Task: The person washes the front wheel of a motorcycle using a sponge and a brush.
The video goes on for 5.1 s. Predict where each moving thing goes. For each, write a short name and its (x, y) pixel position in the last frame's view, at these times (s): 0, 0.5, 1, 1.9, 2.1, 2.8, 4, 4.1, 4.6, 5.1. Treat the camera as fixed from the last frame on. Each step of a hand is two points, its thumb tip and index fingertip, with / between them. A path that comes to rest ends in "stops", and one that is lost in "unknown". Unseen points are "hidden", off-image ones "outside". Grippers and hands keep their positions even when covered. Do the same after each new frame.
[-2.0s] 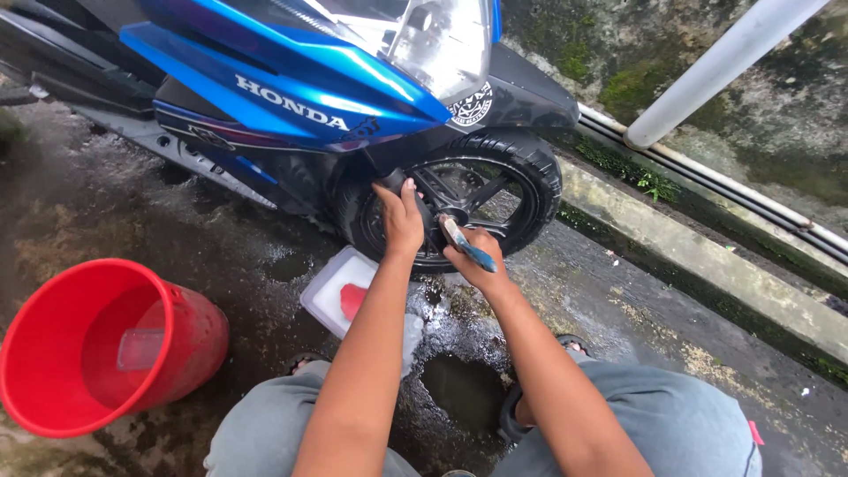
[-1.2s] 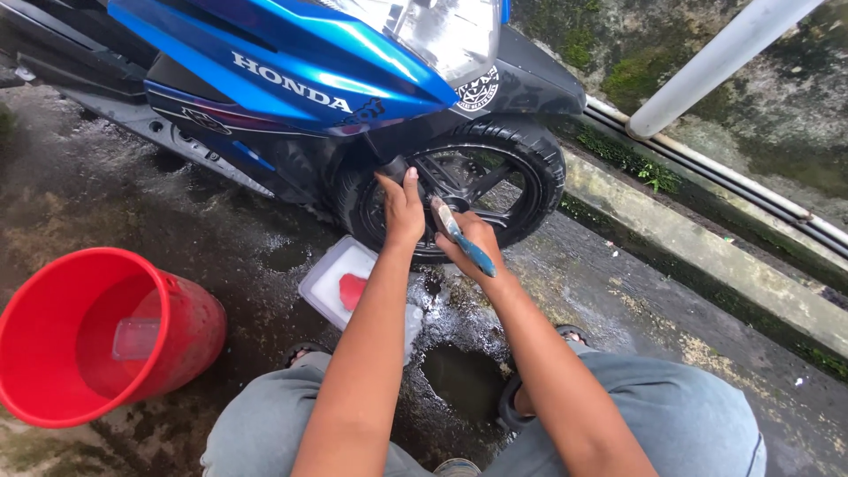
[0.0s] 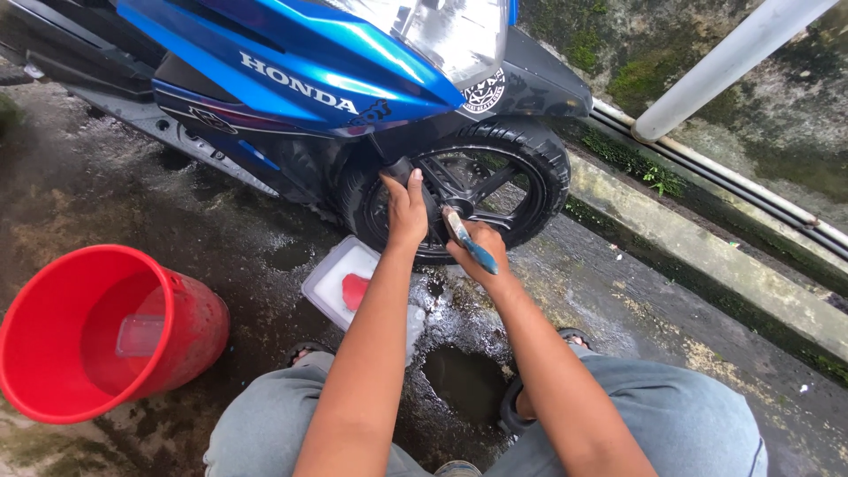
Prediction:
blue-handled paintbrush: (466, 240) (461, 237) (468, 236) (467, 231) (475, 237) (487, 238) (493, 232) (492, 228) (498, 229) (489, 229)
right hand: (449, 246)/(456, 237) (450, 248)/(454, 232) (455, 246)/(460, 238) (441, 235)/(440, 206) (460, 249)/(466, 241) (476, 256)/(483, 249) (483, 251)/(490, 237) (481, 248)/(487, 232) (487, 250)/(490, 234) (481, 247)/(483, 227)

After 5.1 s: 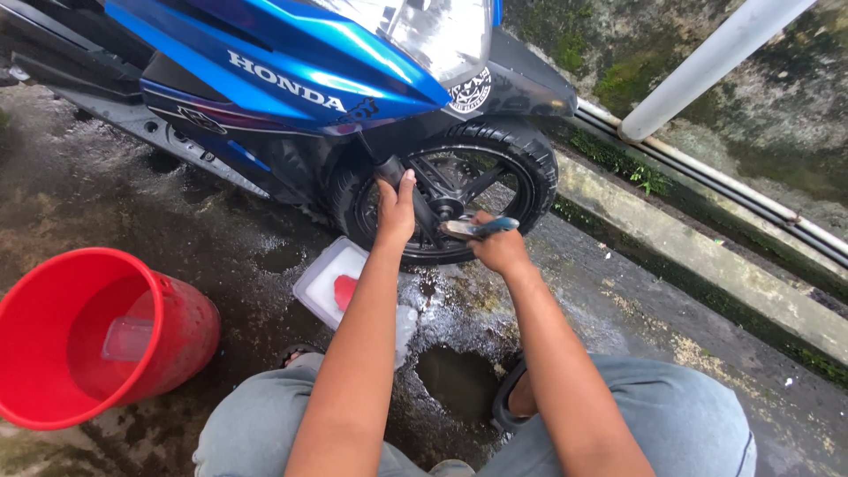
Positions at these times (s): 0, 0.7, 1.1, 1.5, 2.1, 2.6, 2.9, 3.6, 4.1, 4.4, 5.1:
blue-handled paintbrush: (480, 229) (478, 224) (479, 226) (479, 224) (482, 228) (482, 230) (476, 219) (483, 205) (440, 243) (376, 266) (356, 219)
left hand: (410, 172)/(395, 171) (411, 169)/(393, 168) (411, 170)/(391, 169) (411, 172)/(393, 170) (412, 171)/(393, 168) (412, 169)/(385, 170) (412, 170)/(379, 172) (374, 207)/(381, 178) (366, 228)/(379, 193) (371, 225)/(378, 210) (367, 217)/(363, 180)
right hand: (471, 247)/(473, 228) (459, 239)/(466, 224) (467, 243)/(470, 225) (462, 237)/(467, 220) (466, 241)/(469, 223) (463, 243)/(470, 227) (449, 232)/(455, 214) (439, 204)/(454, 185) (415, 233)/(423, 211) (389, 266)/(391, 229) (408, 217)/(409, 177)

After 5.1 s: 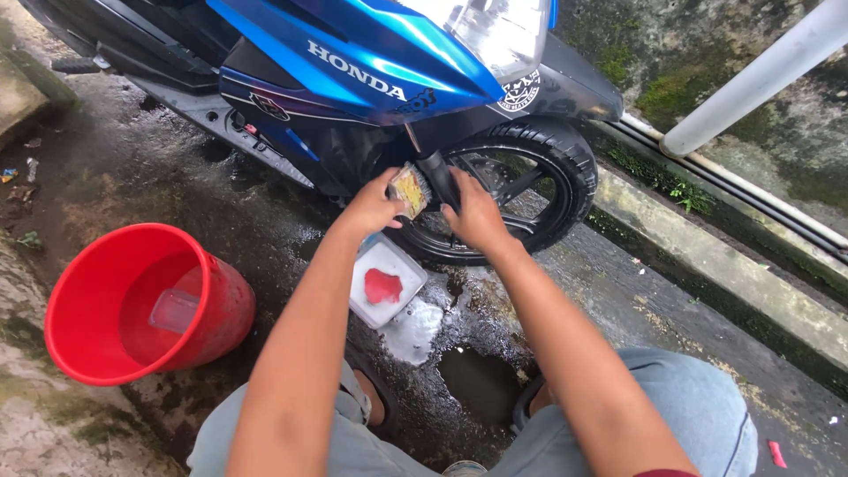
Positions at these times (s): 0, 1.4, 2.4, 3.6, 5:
blue-handled paintbrush: (395, 208) (401, 205) (406, 204) (410, 222) (412, 223)
left hand: (406, 207)/(404, 171) (413, 204)/(406, 171) (413, 204)/(416, 174) (417, 223)/(424, 197) (417, 225)/(422, 195)
right hand: (446, 209)/(450, 170) (454, 230)/(462, 209) stops

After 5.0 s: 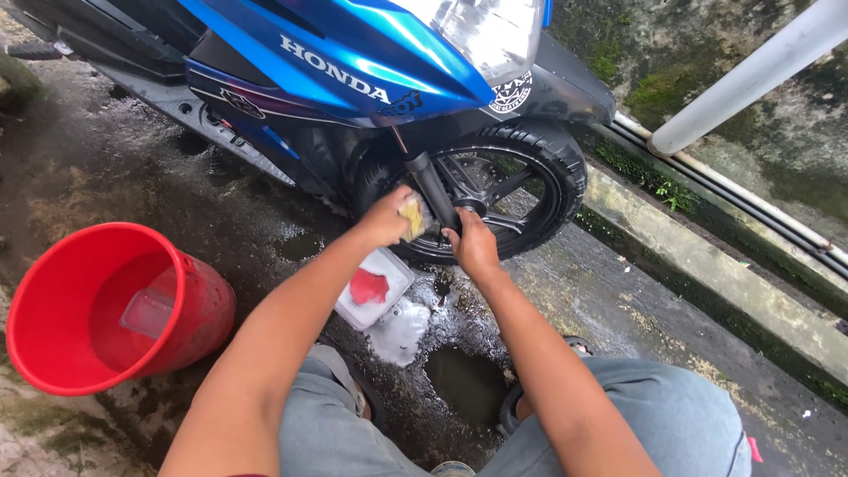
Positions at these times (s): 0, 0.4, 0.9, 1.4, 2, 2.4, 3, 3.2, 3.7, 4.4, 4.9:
blue-handled paintbrush: (401, 221) (398, 209) (402, 209) (393, 259) (377, 289) (379, 259) (357, 258) (353, 253) (353, 255) (366, 252) (373, 257)
red sponge: (368, 285) (368, 285) (368, 285) (368, 285) (357, 280) (351, 277) (340, 271) (341, 271) (342, 272) (345, 268) (352, 275)
left hand: (407, 223)/(412, 194) (406, 203)/(406, 177) (410, 206)/(406, 178) (417, 235)/(404, 220) (375, 271)/(379, 283) (361, 282)/(355, 270) (367, 286)/(357, 271) (364, 295)/(359, 277) (358, 296)/(355, 276) (357, 295)/(355, 274) (371, 296)/(358, 277)
right hand: (445, 232)/(456, 211) (445, 230)/(456, 210) (445, 231)/(457, 210) (414, 262)/(416, 211) (363, 299)/(367, 269) (373, 263)/(370, 247) (356, 268)/(347, 258) (355, 263)/(345, 256) (359, 265)/(350, 259) (370, 260)/(365, 253) (374, 266)/(369, 258)

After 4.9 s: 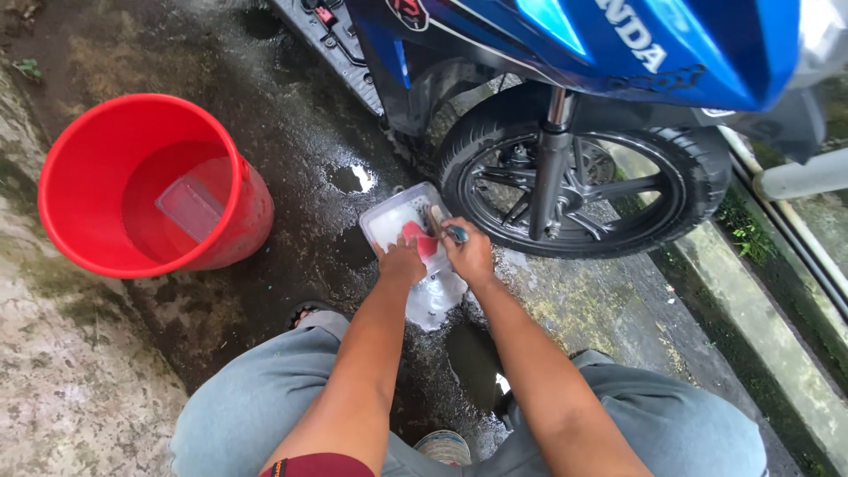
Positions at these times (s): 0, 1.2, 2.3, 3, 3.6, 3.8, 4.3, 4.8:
blue-handled paintbrush: (447, 228) (607, 238) (504, 212) (506, 221) (503, 225) (489, 229) (493, 226) (488, 233)
left hand: (422, 263)/(412, 238) (537, 224)/(524, 192) (473, 158)/(496, 152) (472, 163)/(495, 151) (474, 165)/(493, 153) (476, 164)/(494, 151) stops
right hand: (444, 237)/(442, 228) (582, 242)/(603, 202) (489, 189)/(497, 182) (492, 208)/(509, 184) (494, 212)/(506, 188) (470, 219)/(489, 199) (481, 214)/(500, 189) (476, 222)/(489, 200)

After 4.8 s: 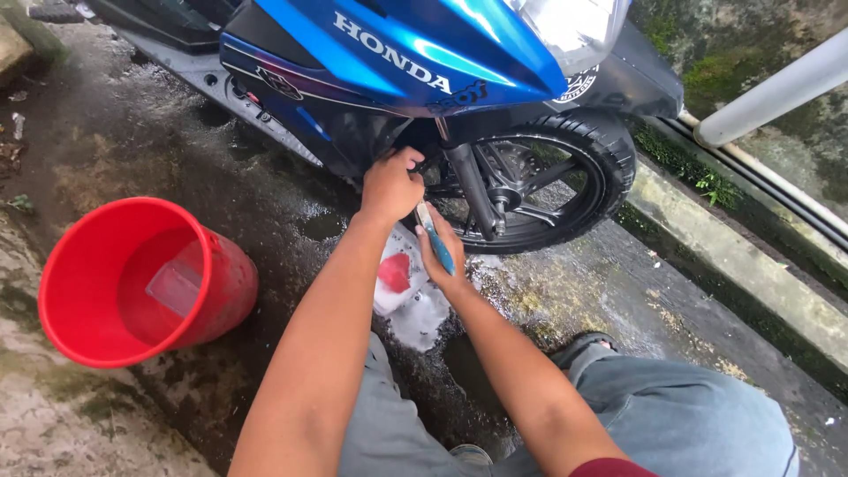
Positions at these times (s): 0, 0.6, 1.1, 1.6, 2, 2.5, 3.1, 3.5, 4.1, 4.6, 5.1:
blue-handled paintbrush: (432, 235) (432, 233) (477, 250) (506, 251) (534, 236) (571, 224) (589, 203) (587, 206) (577, 216) (566, 220) (559, 208)
left hand: (411, 176)/(419, 163) (413, 174)/(416, 165) (416, 176)/(418, 160) (422, 173)/(422, 157) (461, 179)/(444, 162) (479, 161)/(440, 153) (477, 160)/(438, 149) (480, 165)/(439, 156) stops
right hand: (418, 228)/(425, 205) (421, 232)/(425, 208) (471, 252)/(478, 236) (501, 254)/(512, 238) (527, 239)/(545, 220) (562, 226)/(578, 208) (582, 208)/(595, 183) (581, 209)/(593, 189) (560, 215)/(571, 206) (539, 214)/(552, 204) (548, 199)/(569, 172)

